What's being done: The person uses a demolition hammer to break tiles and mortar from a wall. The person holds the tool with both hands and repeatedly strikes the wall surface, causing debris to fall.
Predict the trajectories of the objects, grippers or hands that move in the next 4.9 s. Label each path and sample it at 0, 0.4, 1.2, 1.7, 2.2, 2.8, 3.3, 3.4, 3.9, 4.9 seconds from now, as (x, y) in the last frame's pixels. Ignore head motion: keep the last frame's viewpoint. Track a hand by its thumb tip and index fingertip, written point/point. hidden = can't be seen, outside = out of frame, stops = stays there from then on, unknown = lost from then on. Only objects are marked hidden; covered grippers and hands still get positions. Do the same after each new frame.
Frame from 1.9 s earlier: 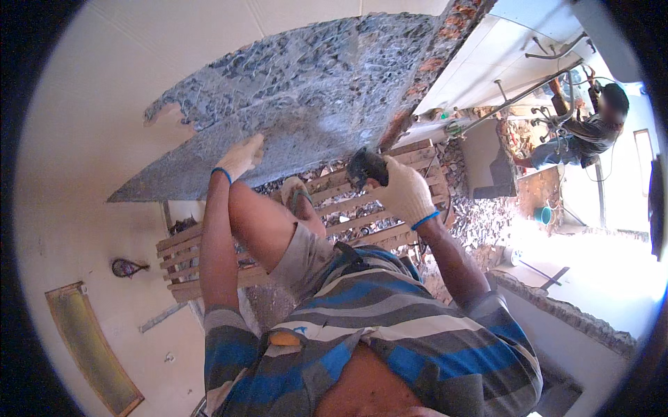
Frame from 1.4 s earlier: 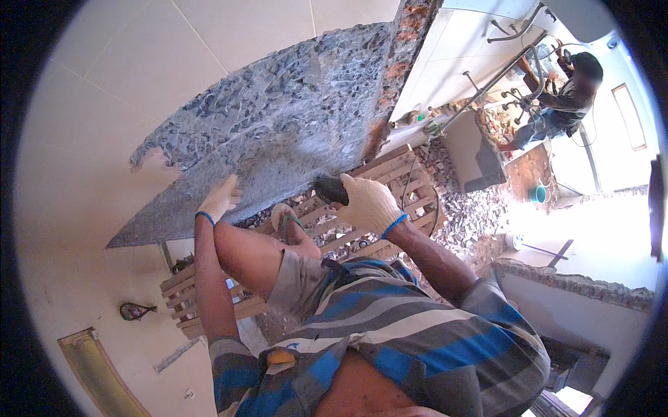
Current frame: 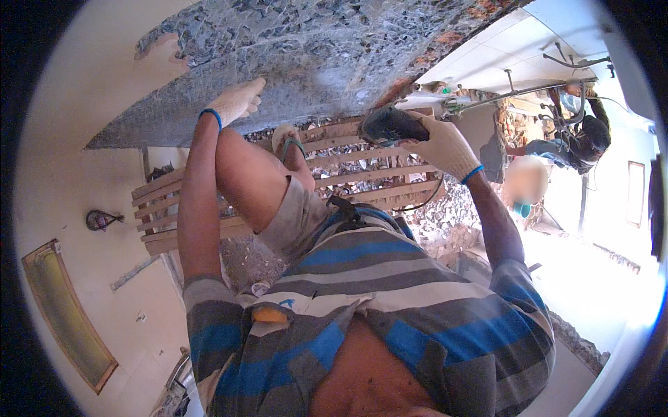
blue and black demolition hammer: (391, 126) (407, 131) (406, 132) (416, 139) (416, 136) (418, 133) (421, 134) (422, 135) (421, 133) (412, 136)
right hand: (406, 144)/(409, 121) (424, 144)/(424, 123) (422, 142)/(419, 121) (440, 151)/(442, 135) (438, 148)/(440, 124) (433, 139)/(440, 121) (444, 124)/(450, 122) (442, 128)/(448, 129) (442, 129)/(447, 125) (392, 136)/(409, 131)

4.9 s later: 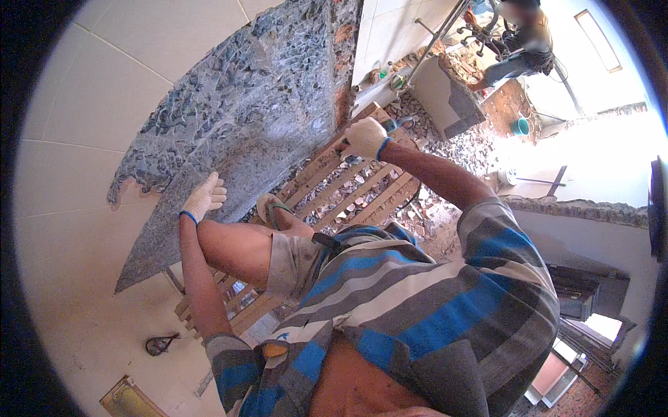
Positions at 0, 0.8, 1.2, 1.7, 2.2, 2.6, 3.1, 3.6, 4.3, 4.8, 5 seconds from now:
right hand: (345, 155)/(358, 141) (336, 165)/(342, 150) (374, 208)/(385, 204) (369, 205)/(376, 204) (373, 207)/(382, 206) stops

